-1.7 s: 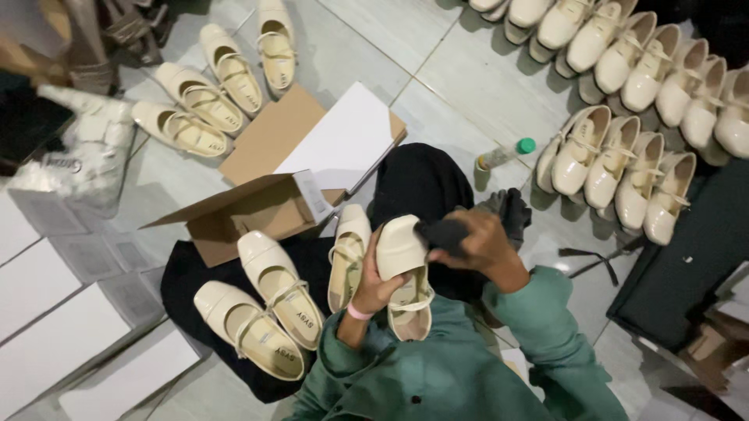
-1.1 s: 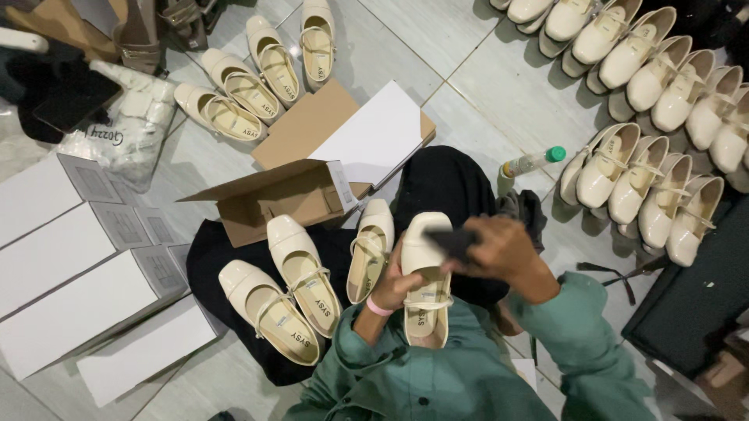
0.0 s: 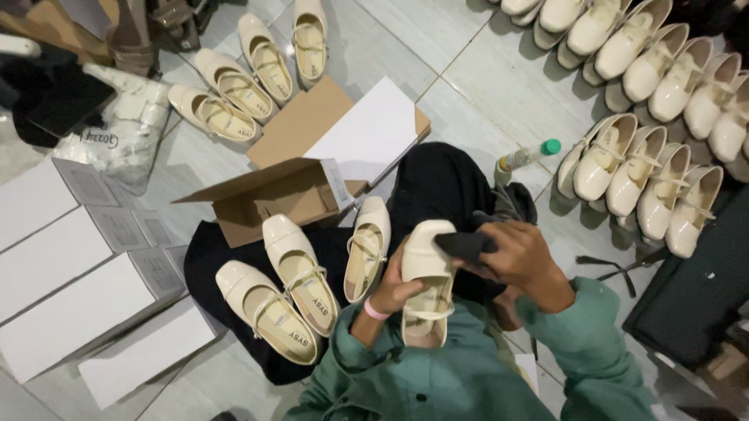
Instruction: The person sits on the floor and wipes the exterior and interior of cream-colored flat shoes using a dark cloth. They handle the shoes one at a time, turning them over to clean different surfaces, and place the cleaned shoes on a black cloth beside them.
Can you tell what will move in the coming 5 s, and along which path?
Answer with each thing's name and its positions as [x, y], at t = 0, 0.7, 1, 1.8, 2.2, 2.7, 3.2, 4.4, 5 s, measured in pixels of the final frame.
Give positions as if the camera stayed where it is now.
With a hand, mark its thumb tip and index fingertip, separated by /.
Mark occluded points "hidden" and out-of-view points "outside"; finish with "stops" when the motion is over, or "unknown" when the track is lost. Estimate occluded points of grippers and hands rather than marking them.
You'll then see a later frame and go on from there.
cream flat shoe with strap: [427, 283] [416, 298] [422, 297] [418, 265] [420, 263] [420, 264] [420, 263] [436, 262] [448, 272]
dark wiping cloth: [468, 244] [472, 276] [465, 264] [462, 220] [452, 212] [462, 224] [514, 216] [519, 242] [513, 215]
left hand: [423, 282]/[426, 231] [411, 287]/[435, 268] [415, 301]/[441, 266] [395, 243]/[404, 199] [396, 242]/[403, 197] [400, 242]/[402, 196] [412, 248]/[397, 208] [437, 244]/[456, 219] [443, 243]/[439, 223]
right hand: [462, 267]/[481, 258] [440, 291]/[452, 272] [441, 290]/[459, 270] [435, 231]/[445, 219] [437, 242]/[445, 227] [453, 235]/[468, 231] [534, 199]/[549, 185] [526, 281]/[525, 262] [531, 173]/[558, 168]

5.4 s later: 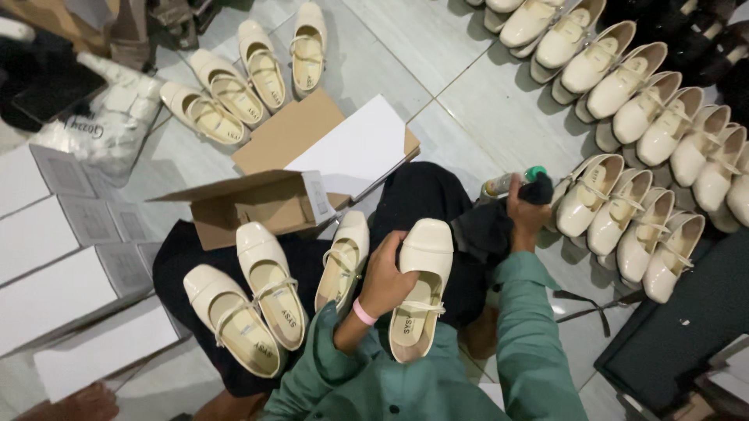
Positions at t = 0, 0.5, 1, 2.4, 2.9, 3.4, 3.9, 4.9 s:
dark wiping cloth: [489, 225] [499, 224] [501, 219] [455, 253] [467, 245] [457, 252] [449, 257] [467, 250]
clear bottle with green cap: [510, 182] [551, 176] [567, 172] [524, 175] stops
left hand: [415, 263]/[414, 237] [406, 257]/[401, 237] [418, 262]/[408, 226] [421, 259]/[417, 218] stops
right hand: [517, 175]/[536, 177] [582, 191]/[559, 187] [575, 187]/[558, 178] [447, 261]/[461, 254] [451, 261]/[463, 252] [447, 268]/[461, 258] [452, 274]/[455, 264] [452, 270]/[460, 257]

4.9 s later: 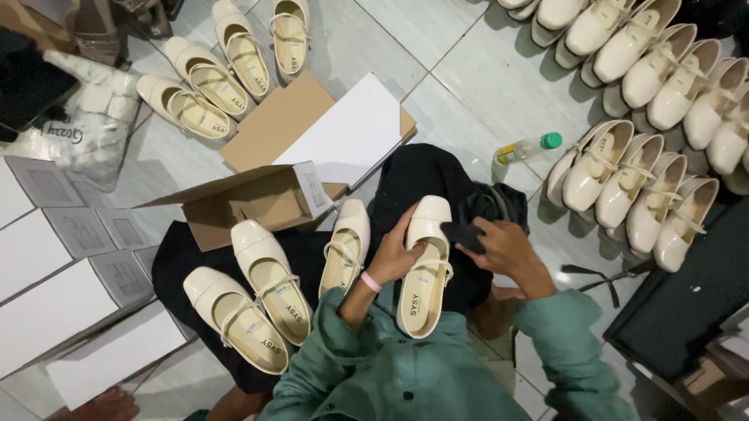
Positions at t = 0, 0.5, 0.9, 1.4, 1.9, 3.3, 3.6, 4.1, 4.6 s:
cream flat shoe with strap: [424, 267] [421, 263] [420, 263] [418, 264] [429, 262] [404, 256] [418, 253] [429, 233] [438, 208]
dark wiping cloth: [470, 229] [477, 242] [456, 253] [462, 245] [471, 251] [476, 269] [446, 301] [449, 266] [451, 274]
left hand: [424, 243]/[420, 201] [425, 242]/[419, 206] [425, 244]/[421, 208] [425, 246]/[421, 210] [412, 236]/[420, 200] [402, 293]/[387, 241] [424, 331]/[395, 247] [429, 304]/[405, 226] [411, 230]/[415, 213]
right hand: [455, 250]/[463, 237] [459, 258]/[464, 248] [449, 266]/[462, 257] [449, 256]/[464, 249] [459, 261]/[462, 250] [458, 288]/[471, 275] [434, 311]/[451, 302] [444, 284]/[460, 278] [441, 287]/[453, 277]

